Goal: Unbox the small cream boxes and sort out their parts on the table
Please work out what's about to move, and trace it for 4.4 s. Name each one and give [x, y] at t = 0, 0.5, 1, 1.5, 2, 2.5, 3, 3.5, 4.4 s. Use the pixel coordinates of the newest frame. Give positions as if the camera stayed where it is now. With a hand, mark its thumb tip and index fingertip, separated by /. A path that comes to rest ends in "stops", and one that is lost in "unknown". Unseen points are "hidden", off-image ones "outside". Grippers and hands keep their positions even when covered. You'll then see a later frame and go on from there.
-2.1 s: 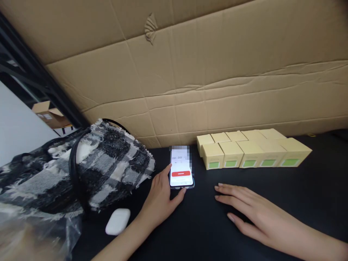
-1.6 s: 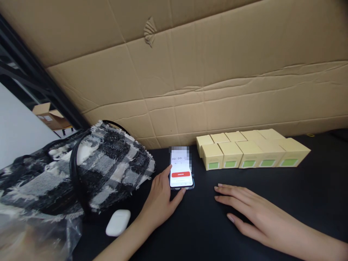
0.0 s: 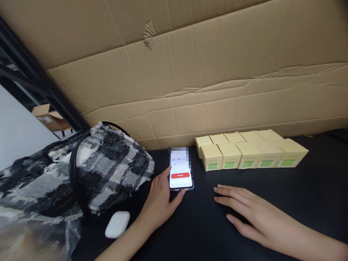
small cream box: [212, 157] [212, 157] [212, 157] [212, 157] [212, 157] [212, 157] [211, 160] [248, 214] [245, 218]
left hand: [180, 189]/[172, 169] [179, 189]/[172, 169] [180, 189]/[171, 168] [180, 189]/[173, 171] [178, 187]/[173, 172] [180, 187]/[172, 168] [179, 187]/[169, 166] [248, 232]/[242, 188] [239, 234]/[243, 233]
right hand: [230, 216]/[213, 202] [229, 216]/[212, 201] [229, 215]/[213, 201] [228, 215]/[213, 201] [229, 216]/[213, 202] [228, 215]/[213, 199] [211, 164]/[206, 153] [258, 213]/[237, 192] [278, 240]/[251, 235]

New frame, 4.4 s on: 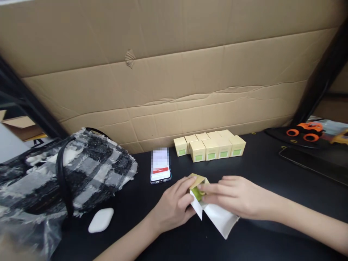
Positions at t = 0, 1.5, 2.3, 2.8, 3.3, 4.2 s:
small cream box: [200, 190] [190, 176] [186, 179] [184, 169] [185, 166] [185, 166]
green plastic lid: [198, 193] [223, 167] [225, 170] [218, 171] [220, 192] [229, 202]
clear plastic cup: hidden hidden [225, 180] [218, 180] [223, 203] [209, 189]
small yellow loop: hidden hidden [226, 165] [219, 165] [220, 186] [233, 189]
left hand: [198, 204]/[200, 201] [190, 174]/[190, 170] [184, 177]/[184, 171] [188, 170]/[188, 165] [229, 211]/[209, 174] [233, 196]/[231, 199]
right hand: [218, 199]/[204, 201] [216, 189]/[203, 183] [232, 179]/[220, 166] [220, 181]/[214, 166] [221, 187]/[220, 190] [236, 189]/[228, 186]

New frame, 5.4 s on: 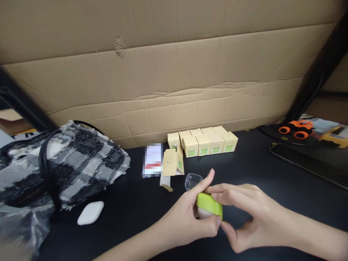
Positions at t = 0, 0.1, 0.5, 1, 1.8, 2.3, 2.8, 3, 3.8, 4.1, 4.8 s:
green plastic lid: [210, 204] [211, 205] [217, 214] [238, 145] [223, 162] [219, 169] [216, 192] [214, 188] [216, 194] [215, 193] [217, 200]
pale pink rounded piece: [204, 213] [205, 214] [209, 223] [209, 178] [205, 171] stops
small yellow loop: hidden hidden [223, 202] [260, 139] [232, 156] [231, 163] [224, 180] hidden hidden hidden hidden
left hand: [221, 228]/[211, 172] [218, 232]/[208, 169] [224, 249]/[199, 170] [215, 197]/[216, 172] [206, 178]/[208, 170] [191, 190]/[196, 156] [212, 177]/[224, 183] [212, 174]/[214, 179] [223, 195]/[219, 189] [218, 193]/[218, 188] [216, 197]/[217, 195]
right hand: [229, 220]/[216, 215] [229, 222]/[213, 211] [231, 241]/[208, 202] [236, 153]/[237, 137] [224, 171]/[218, 154] [220, 178]/[216, 162] [222, 206]/[213, 175] [224, 204]/[211, 172] [226, 202]/[230, 197] [221, 200]/[225, 194] [219, 212]/[204, 188]

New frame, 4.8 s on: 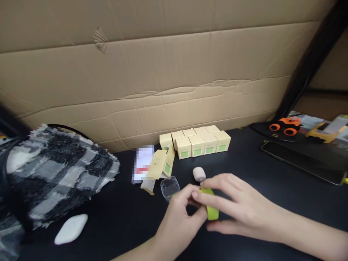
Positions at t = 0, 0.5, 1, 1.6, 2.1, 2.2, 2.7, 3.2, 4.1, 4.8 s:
small cream box: [184, 148] [184, 148] [184, 148] [184, 148] [184, 148] [183, 148] [185, 154] [197, 190] [195, 187] [159, 145]
green plastic lid: [210, 204] [219, 168] stops
small yellow loop: hidden [210, 204] [211, 200] [236, 163] stops
left hand: [209, 203]/[210, 201] [209, 202]/[206, 207] [210, 199]/[205, 201] [211, 203]/[210, 203] [212, 215]/[215, 215] [211, 216]/[216, 216] [200, 209]/[211, 204] [191, 196]/[200, 176] [196, 196]/[197, 198] [164, 157]/[139, 133]
right hand: [212, 221]/[196, 196] [226, 173]/[216, 160] [212, 207]/[209, 207] [230, 160]/[228, 159] [193, 149]/[189, 140] [185, 148]/[181, 140] [192, 162]/[185, 150] [210, 199]/[209, 182] [210, 191]/[206, 185] [215, 184]/[223, 189]

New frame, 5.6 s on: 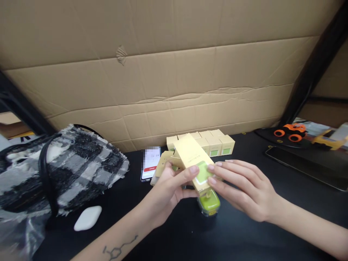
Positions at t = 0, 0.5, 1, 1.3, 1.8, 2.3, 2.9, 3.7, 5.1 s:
small cream box: [162, 164] [162, 164] [162, 164] [170, 167] [183, 153] [199, 117] [255, 127] [244, 137] [244, 137]
small cream box: [193, 161] [189, 154] [157, 146] [152, 142] [147, 139] [181, 140] [247, 137] [248, 151] [248, 151]
clear plastic cup: [177, 187] [177, 187] [177, 187] [177, 187] [177, 187] [177, 187] [177, 186] [173, 166] [173, 166]
green plastic lid: [209, 201] [209, 201] [209, 201] [209, 201] [209, 201] [209, 201] [209, 201] [209, 201] [215, 174]
clear plastic cup: [209, 210] [209, 210] [209, 210] [209, 210] [209, 210] [209, 210] [209, 210] [209, 210] [175, 181]
left hand: [200, 167]/[195, 158] [188, 155]/[186, 150] [161, 142]/[159, 138] [151, 141]/[152, 137] [148, 138]/[146, 131] [202, 129]/[201, 121] [177, 198]/[178, 169] [207, 215]/[192, 173] [176, 192]/[182, 172]
right hand: [220, 187]/[208, 183] [211, 185]/[209, 190] [196, 173]/[190, 178] [176, 166]/[159, 159] [193, 154]/[181, 134] [200, 132]/[210, 101] [254, 126]/[251, 125] [238, 130]/[233, 128] [219, 167]/[215, 168]

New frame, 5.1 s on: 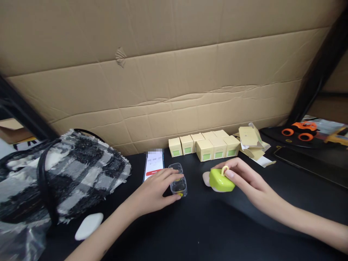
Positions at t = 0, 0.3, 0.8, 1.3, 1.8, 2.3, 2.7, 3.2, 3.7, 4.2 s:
green plastic lid: [222, 180] [216, 203] [208, 213] [208, 220] [207, 221] [219, 221] [232, 173] [236, 167] [218, 193] [210, 201]
pale pink rounded piece: [216, 189] [210, 200] [201, 220] [203, 230] [202, 230] [211, 232] [200, 179] stops
left hand: [180, 198]/[186, 176] [204, 210]/[213, 203] [223, 231]/[215, 208] [226, 240]/[209, 199] [223, 250]/[218, 210] outside/[211, 212] [209, 193]/[201, 175] [204, 187]/[197, 180] [211, 185]/[206, 181] [212, 213]/[206, 183]
right hand: [226, 171]/[221, 173] [223, 191]/[219, 195] [219, 230]/[204, 211] [223, 240]/[206, 230] [225, 236]/[207, 230] [230, 252]/[219, 221] [232, 185]/[234, 171] [237, 177]/[242, 162] [227, 206]/[220, 184] [219, 204]/[213, 201]

